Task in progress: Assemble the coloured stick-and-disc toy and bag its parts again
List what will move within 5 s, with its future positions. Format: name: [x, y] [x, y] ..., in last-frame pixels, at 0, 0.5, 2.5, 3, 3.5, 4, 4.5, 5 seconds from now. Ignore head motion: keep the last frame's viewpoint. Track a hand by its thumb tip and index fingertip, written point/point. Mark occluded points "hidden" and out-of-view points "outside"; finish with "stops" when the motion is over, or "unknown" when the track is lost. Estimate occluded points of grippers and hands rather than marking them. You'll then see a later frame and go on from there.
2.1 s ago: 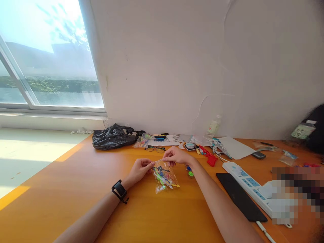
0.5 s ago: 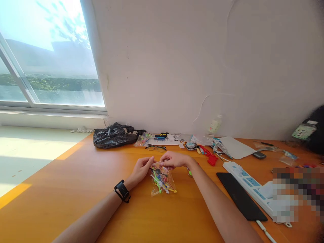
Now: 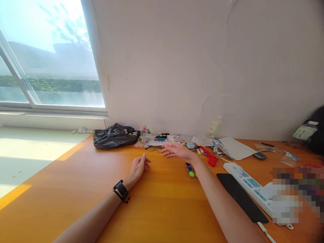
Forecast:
blue toy disc: [190, 169] [190, 169] [190, 169] [190, 169] [190, 169] [190, 168] [178, 173] [169, 171]
blue toy stick: hidden hidden [200, 172] [200, 172] [200, 173] [201, 172] [199, 160] [174, 164]
right hand: [165, 144]/[162, 146] [190, 148]/[188, 143] [200, 162]/[199, 164] [201, 169]/[201, 171] [200, 171]/[203, 173] [201, 172]/[202, 173] [198, 161]/[201, 164] [174, 167]/[174, 164]

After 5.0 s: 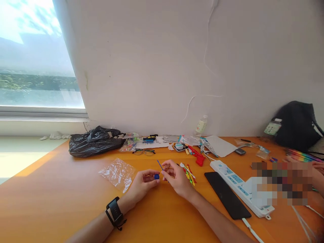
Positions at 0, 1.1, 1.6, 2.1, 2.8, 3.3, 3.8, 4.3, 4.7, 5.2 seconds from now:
blue toy stick: [161, 167] [161, 175] [159, 176] [158, 177] [160, 177] [157, 174] stops
left hand: [163, 180]/[162, 176] [163, 179]/[162, 173] [159, 179]/[162, 175] [157, 180]/[160, 178] [160, 175]/[160, 175] [158, 171]/[157, 172] stops
right hand: [161, 171]/[162, 167] [161, 175]/[158, 175] [162, 176]/[160, 177] [162, 177]/[160, 179] [167, 170]/[162, 166] [173, 165]/[176, 180] [166, 172]/[160, 172] [163, 178]/[158, 173] stops

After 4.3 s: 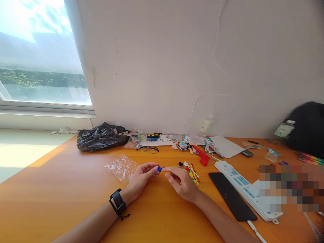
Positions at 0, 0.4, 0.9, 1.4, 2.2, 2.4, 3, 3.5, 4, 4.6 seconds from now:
blue toy disc: [159, 169] [160, 169] [160, 170] [162, 172] [162, 170] [162, 170] [165, 164] [165, 161] stops
blue toy stick: [160, 169] [160, 169] [160, 171] [162, 172] [163, 170] [163, 170] [165, 164] [165, 161] stops
white toy disc: [185, 164] [185, 164] [185, 164] [185, 164] [185, 164] [185, 164] [185, 164] [185, 164] [184, 157] [158, 173]
white toy stick: [192, 171] [192, 171] [192, 171] [192, 171] [192, 171] [192, 170] [193, 159] [190, 157] [189, 149] [166, 163]
left hand: [162, 168]/[162, 168] [162, 168]/[162, 169] [162, 168]/[162, 169] [163, 172]/[165, 172] [154, 172]/[154, 167] [154, 173]/[156, 166] [164, 186]/[168, 171] [165, 186]/[168, 173] [163, 182]/[166, 175] [164, 175]/[164, 173]
right hand: [167, 175]/[162, 171] [167, 176]/[161, 171] [167, 176]/[161, 172] [167, 173]/[165, 174] [191, 162]/[191, 164] [192, 166]/[193, 168] [193, 160]/[194, 162] [187, 161]/[186, 164] [185, 156]/[186, 159] [171, 168]/[167, 165]

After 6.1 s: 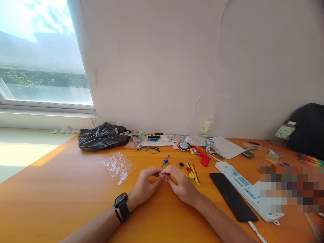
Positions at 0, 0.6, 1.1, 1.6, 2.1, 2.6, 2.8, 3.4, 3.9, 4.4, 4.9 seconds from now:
white toy disc: [160, 175] [161, 176] [163, 175] [161, 170] [159, 166] [156, 162] [154, 161] [154, 162] [158, 169] [158, 167] [159, 165]
white toy stick: [164, 175] [164, 175] [160, 178] [161, 171] [160, 167] [157, 162] [155, 161] [154, 162] [159, 168] [158, 166] [159, 164]
left hand: [165, 177]/[166, 176] [165, 177]/[166, 176] [166, 173]/[167, 177] [162, 168]/[165, 171] [159, 166]/[162, 167] [155, 163]/[157, 161] [154, 162]/[154, 159] [151, 160]/[153, 160] [159, 171]/[158, 169] [159, 175]/[161, 168] [158, 177]/[160, 173]
right hand: [167, 176]/[162, 175] [167, 176]/[162, 176] [169, 173]/[165, 172] [171, 171]/[168, 161] [177, 164]/[178, 183] [169, 175]/[163, 168] [167, 177]/[160, 166] [167, 178]/[162, 169] [165, 178]/[163, 175] [167, 179]/[163, 179] [168, 177]/[163, 169]

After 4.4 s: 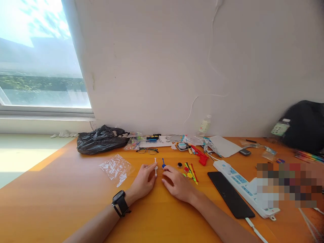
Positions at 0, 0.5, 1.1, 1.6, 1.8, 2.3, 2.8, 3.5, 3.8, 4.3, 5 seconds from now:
green toy disc: hidden hidden hidden [183, 176] [183, 176] [183, 176] [183, 176] [183, 176] [183, 176] [166, 176] [160, 171]
green toy stick: [191, 172] [191, 172] [191, 172] [191, 172] [191, 172] [191, 172] [190, 160] [186, 166] [186, 166] [174, 170] [161, 169]
left hand: [157, 176]/[159, 169] [157, 178]/[159, 173] [158, 180]/[163, 171] [158, 180]/[163, 169] [158, 180]/[163, 170] [158, 179]/[163, 170] [158, 179]/[163, 170] [154, 174]/[158, 165] [155, 174]/[159, 168] [169, 179]/[170, 173] [166, 177]/[164, 171]
right hand: [165, 180]/[162, 179] [166, 177]/[161, 170] [178, 163]/[175, 164] [192, 170]/[192, 171] [191, 170]/[192, 171] [191, 170]/[193, 171] [192, 163]/[193, 166] [183, 167]/[184, 164] [183, 178]/[186, 173] [168, 179]/[169, 177] [168, 171]/[164, 168]

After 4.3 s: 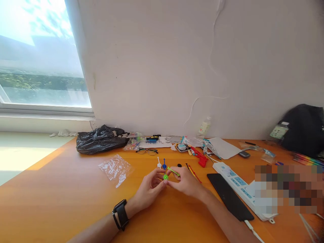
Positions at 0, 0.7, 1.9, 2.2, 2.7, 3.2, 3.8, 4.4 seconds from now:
green toy disc: [166, 178] [159, 172] [159, 176] [154, 170] [147, 167] [151, 163] [156, 165] [156, 165]
green toy stick: [174, 171] [161, 170] [162, 176] [152, 172] [148, 165] [151, 162] [157, 163] [157, 163]
black toy stick: [190, 169] [190, 169] [190, 169] [190, 171] [190, 172] [191, 162] [182, 161] [179, 165]
left hand: [169, 180]/[170, 175] [165, 178]/[164, 172] [159, 181]/[164, 176] [156, 171]/[157, 171] [148, 168]/[149, 166] [152, 175]/[156, 168] [156, 182]/[160, 166] [156, 182]/[161, 166]
right hand: [168, 180]/[169, 178] [167, 173]/[164, 169] [165, 178]/[162, 176] [172, 167]/[170, 166] [190, 170]/[191, 171] [191, 162]/[192, 163] [182, 162]/[182, 163] [181, 165]/[179, 166]

